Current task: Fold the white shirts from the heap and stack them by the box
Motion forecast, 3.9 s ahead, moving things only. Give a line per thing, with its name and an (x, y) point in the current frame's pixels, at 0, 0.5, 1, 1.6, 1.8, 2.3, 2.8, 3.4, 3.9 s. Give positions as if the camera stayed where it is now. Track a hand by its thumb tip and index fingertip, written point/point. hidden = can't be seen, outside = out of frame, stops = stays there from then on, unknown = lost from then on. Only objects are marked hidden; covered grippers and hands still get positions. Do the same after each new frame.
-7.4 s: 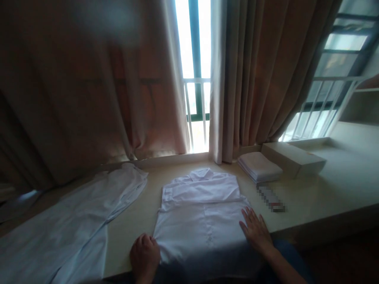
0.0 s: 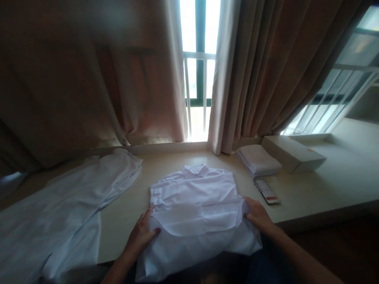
white collared shirt: (198, 219) (198, 216) (199, 216) (198, 212) (199, 207) (194, 186) (197, 189) (196, 193) (196, 197)
left hand: (156, 227)/(155, 207) (154, 224)/(159, 215) unknown
right hand: (248, 214)/(242, 199) (244, 210)/(238, 208) (240, 201)/(240, 200) (232, 198)/(231, 199) (228, 182)/(228, 185) (215, 149)/(213, 147) (238, 183)/(242, 182) (247, 203)/(246, 205) (247, 209)/(250, 215)

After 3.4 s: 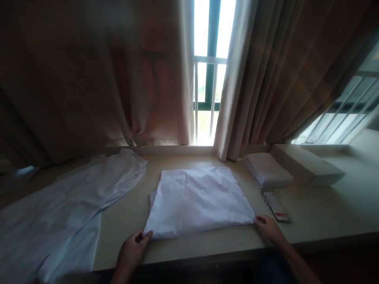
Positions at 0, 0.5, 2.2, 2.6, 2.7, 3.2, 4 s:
white collared shirt: (200, 202) (199, 206) (201, 213) stops
left hand: (152, 230)/(148, 236) (147, 235)/(145, 237) (151, 227)/(142, 232) (158, 201)/(152, 201) (161, 201)/(155, 200) (158, 196)/(156, 196) (161, 197)/(158, 196)
right hand: (255, 218)/(254, 219) (255, 225)/(257, 232) (249, 212)/(253, 220) (239, 189)/(241, 195) (239, 189)/(240, 194) (242, 191)/(242, 193) (242, 190)/(243, 193)

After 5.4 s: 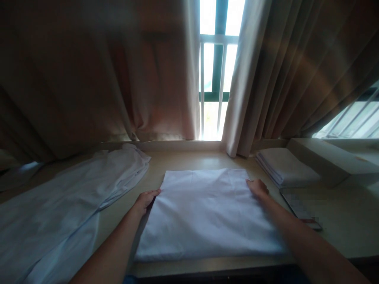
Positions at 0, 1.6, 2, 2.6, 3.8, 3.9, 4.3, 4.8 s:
left hand: (163, 192)/(161, 194) (165, 188)/(160, 188) (164, 187)/(161, 188) (161, 181)/(156, 181) unknown
right hand: (246, 180)/(249, 181) (249, 187)/(253, 187) (250, 182)/(250, 185) (256, 181)/(257, 175) (253, 227)/(257, 210) stops

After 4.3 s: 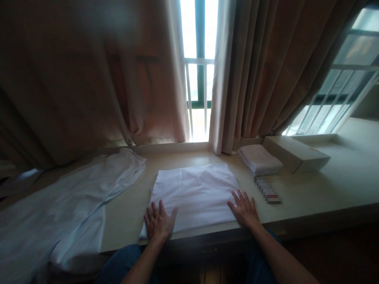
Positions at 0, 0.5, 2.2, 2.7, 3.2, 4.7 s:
left hand: (175, 210)/(160, 202) (173, 210)/(157, 203) (160, 182)/(153, 187) unknown

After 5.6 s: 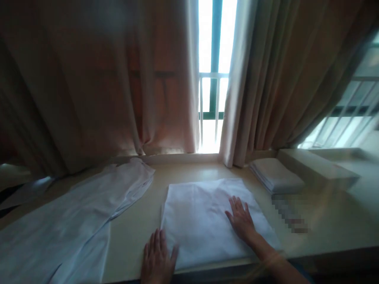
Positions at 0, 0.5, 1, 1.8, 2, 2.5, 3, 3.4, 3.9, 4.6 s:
white collared shirt: (210, 221) (208, 216) (210, 214) (205, 215) (205, 217) (207, 216) (207, 216) (207, 219) stops
left hand: (175, 247)/(166, 230) (204, 248)/(209, 230) unknown
right hand: (227, 212)/(230, 200) (251, 229)/(254, 217) (244, 231)/(255, 221) (235, 184)/(243, 180) (235, 183)/(243, 179) (228, 191)/(227, 185) (211, 188)/(212, 181) (234, 185)/(237, 179) (257, 202)/(261, 198) (257, 204)/(259, 206)

